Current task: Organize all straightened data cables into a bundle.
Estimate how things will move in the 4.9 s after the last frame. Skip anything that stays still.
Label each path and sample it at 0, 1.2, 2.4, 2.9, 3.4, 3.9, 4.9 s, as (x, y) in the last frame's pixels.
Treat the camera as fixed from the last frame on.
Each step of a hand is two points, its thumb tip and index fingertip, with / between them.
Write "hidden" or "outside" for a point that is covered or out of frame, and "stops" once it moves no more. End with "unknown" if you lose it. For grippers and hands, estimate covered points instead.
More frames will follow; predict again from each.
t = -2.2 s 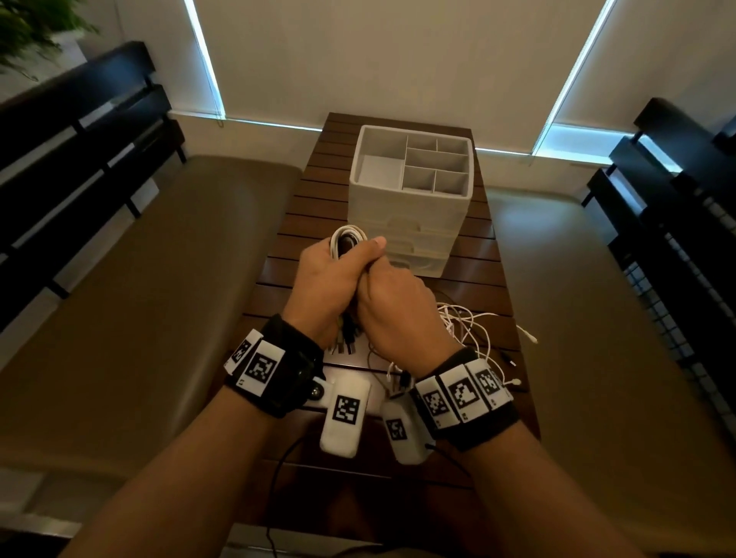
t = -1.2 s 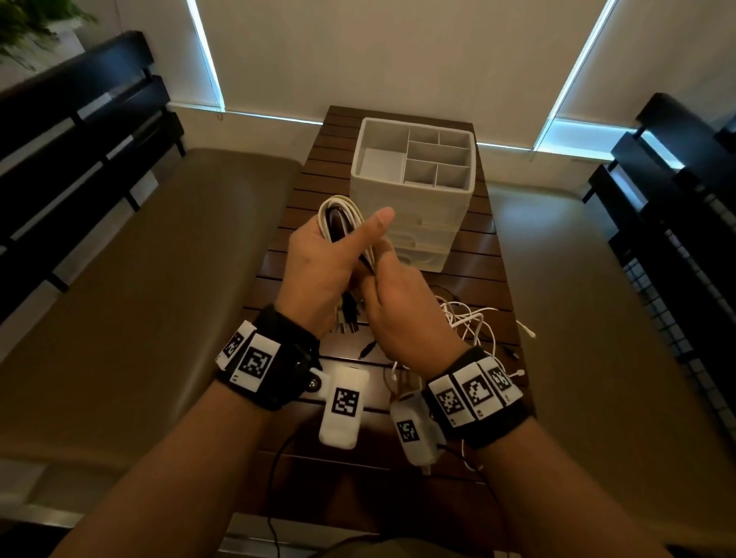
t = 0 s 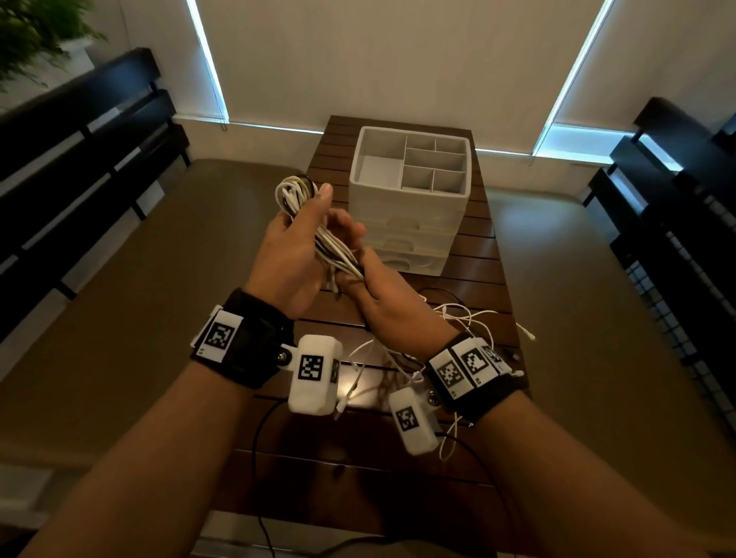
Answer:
bundle of white and black data cables: (333, 247) (371, 278) (326, 283) (298, 289) (300, 292) (306, 297) (316, 312)
left hand: (329, 190)/(338, 210) (383, 290)/(387, 298) (314, 202)/(295, 244) (261, 189)/(235, 225) (250, 214)/(225, 238) (310, 217)/(294, 245) (349, 234)/(326, 259)
right hand: (342, 274)/(337, 257) (366, 171)/(354, 230) (311, 315)/(320, 276) (358, 312)/(367, 306) (438, 276)/(437, 282) (321, 328)/(329, 275) (343, 343)/(354, 336)

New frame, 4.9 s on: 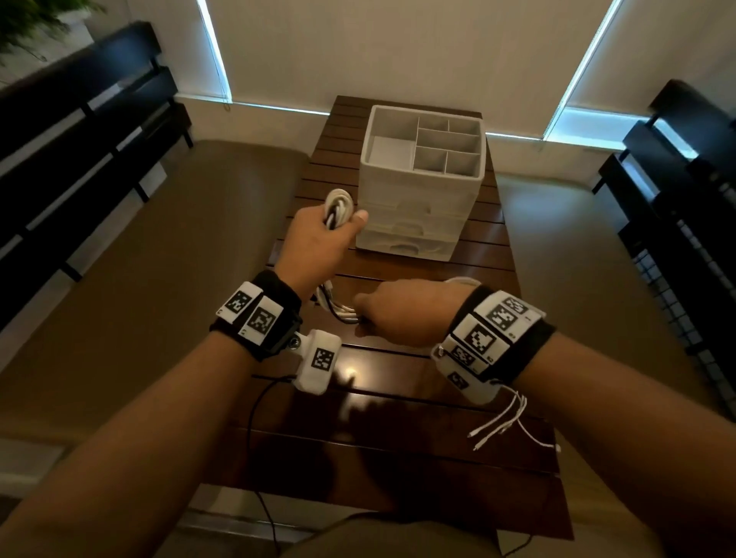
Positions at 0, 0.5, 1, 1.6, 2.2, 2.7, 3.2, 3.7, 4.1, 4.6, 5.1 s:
bundle of white and black data cables: (330, 293) (367, 278) (370, 277) (360, 267) (377, 261) (377, 256) (398, 260) (412, 273) (395, 260) (385, 262) (375, 254)
left hand: (363, 215)/(341, 240) (387, 223)/(376, 259) (386, 225)/(384, 258) (391, 269)/(385, 272) (406, 246)/(405, 267) (407, 244)/(402, 262) (430, 250)/(425, 268) (442, 266)/(438, 284) (421, 229)/(417, 252) (425, 242)/(409, 240) (410, 255)/(403, 252)
right hand: (356, 326)/(367, 319) (378, 290)/(375, 279) (382, 297)/(385, 250) (386, 294)/(400, 264) (404, 241)/(405, 228) (432, 227)/(436, 232) (453, 235)/(462, 243) (470, 251)/(503, 264) (433, 224)/(434, 262) (393, 277)/(378, 272) (370, 311)/(368, 316)

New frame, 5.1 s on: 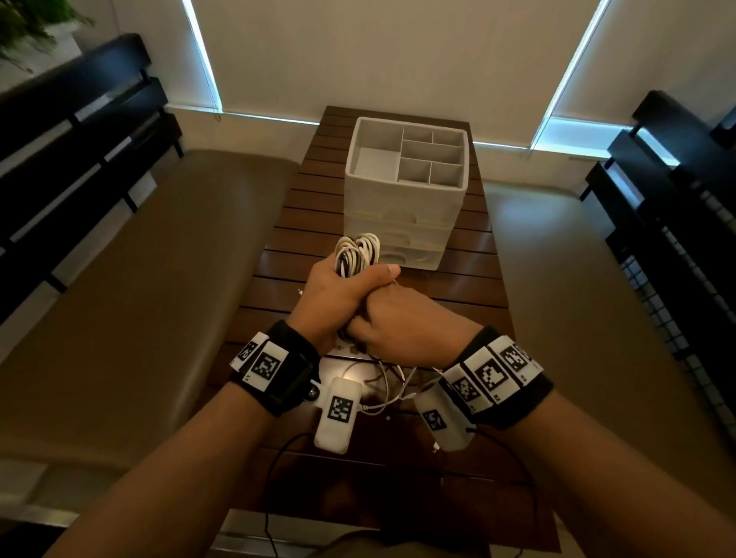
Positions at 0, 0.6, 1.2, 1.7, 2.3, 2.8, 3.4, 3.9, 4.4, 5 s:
bundle of white and black data cables: (355, 267) (365, 258) (370, 267) (371, 267) (369, 255) (348, 241) (349, 241) (359, 233) (348, 232) (302, 233)
left hand: (390, 268)/(384, 264) (394, 276)/(395, 264) (392, 281)/(387, 282) (388, 274)/(381, 287) (388, 264)/(385, 272) (389, 220)/(372, 244) (386, 218)/(364, 238) (392, 229)/(395, 205) (378, 233)/(376, 231) (339, 207)/(316, 215)
right hand: (351, 325)/(350, 329) (359, 146)/(324, 191) (361, 161)/(346, 213) (368, 147)/(364, 215) (368, 155)/(373, 207) (340, 283)/(335, 247) (325, 310)/(329, 294) (339, 300)/(350, 300) (332, 303)/(338, 300) (357, 313)/(364, 320)

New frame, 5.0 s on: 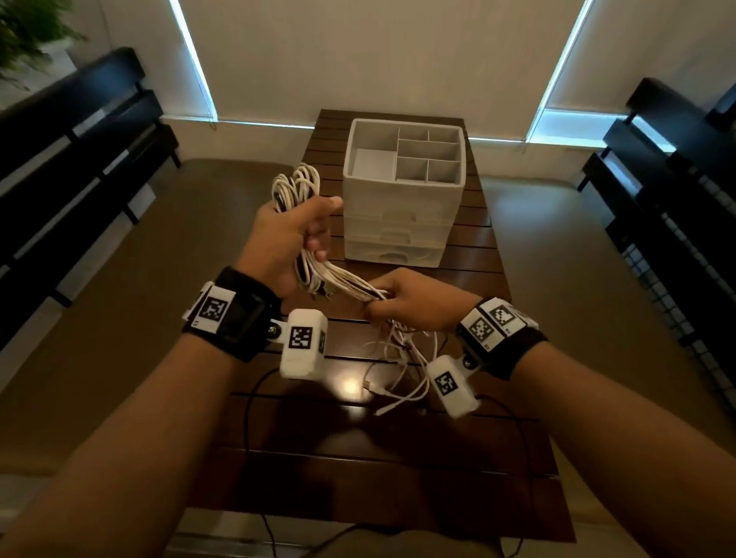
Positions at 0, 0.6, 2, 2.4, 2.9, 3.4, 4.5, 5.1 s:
bundle of white and black data cables: (304, 236) (340, 251) (359, 249) (366, 249) (352, 260) (321, 241) (363, 248) (358, 244)
left hand: (339, 208)/(317, 218) (376, 224)/(359, 239) (382, 263)/(388, 240) (383, 265)/(385, 245) (387, 264)/(386, 241) (356, 219)/(349, 225) (394, 226)/(390, 225) (381, 220)/(381, 220)
right hand: (362, 313)/(369, 320) (352, 311)/(354, 289) (373, 265)/(379, 215) (369, 273)/(375, 258) (380, 237)/(380, 232) (398, 232)/(400, 249) (383, 275)/(384, 279) (376, 279)/(379, 259)

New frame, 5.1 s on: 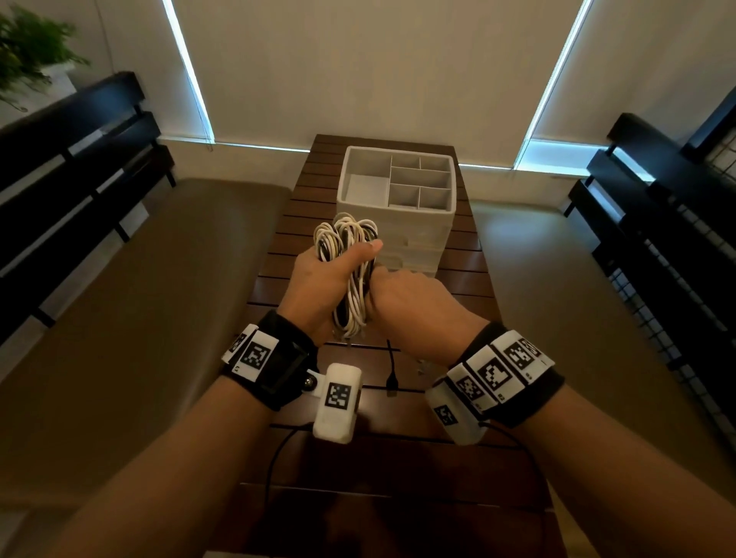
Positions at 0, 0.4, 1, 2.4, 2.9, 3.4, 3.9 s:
bundle of white and black data cables: (351, 270) (354, 283) (380, 276) (372, 281) (366, 266) (352, 263) (322, 259)
left hand: (374, 247)/(373, 248) (382, 272)/(381, 273) (414, 282)/(411, 271) (399, 269)/(401, 247) (398, 242)/(385, 248) (384, 243)/(369, 254) (357, 242)/(341, 249)
right hand: (368, 306)/(371, 286) (371, 331)/(364, 311) (374, 180)/(350, 239) (365, 201)/(352, 238) (350, 313)/(338, 292) (346, 340)/(351, 324) (372, 343)/(383, 345)

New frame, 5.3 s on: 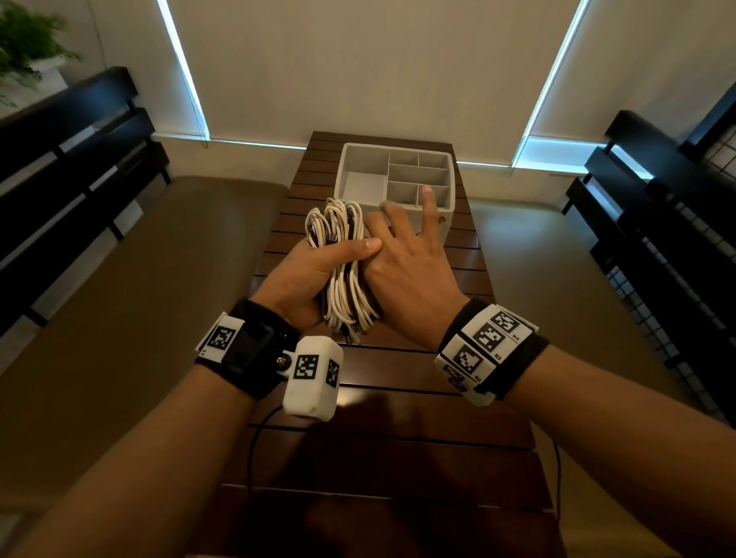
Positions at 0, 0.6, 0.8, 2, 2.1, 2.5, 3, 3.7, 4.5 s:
bundle of white and black data cables: (343, 267) (351, 289) (348, 291) (346, 272) (348, 268) (342, 261) (345, 243) (352, 243) (355, 245)
left hand: (373, 245)/(381, 237) (379, 270)/(385, 254) (378, 280)/(387, 255) (374, 246)/(372, 239) (376, 242)/(372, 236) (370, 235)/(368, 233) (367, 218)/(365, 218) (381, 231)/(376, 218) (387, 237)/(378, 222)
right hand: (366, 276)/(366, 247) (363, 292)/(367, 201) (366, 290)/(361, 200) (371, 270)/(359, 272) (371, 268)/(356, 267) (346, 271)/(351, 236) (313, 299)/(352, 211) (326, 300)/(386, 198) (344, 314)/(340, 302)

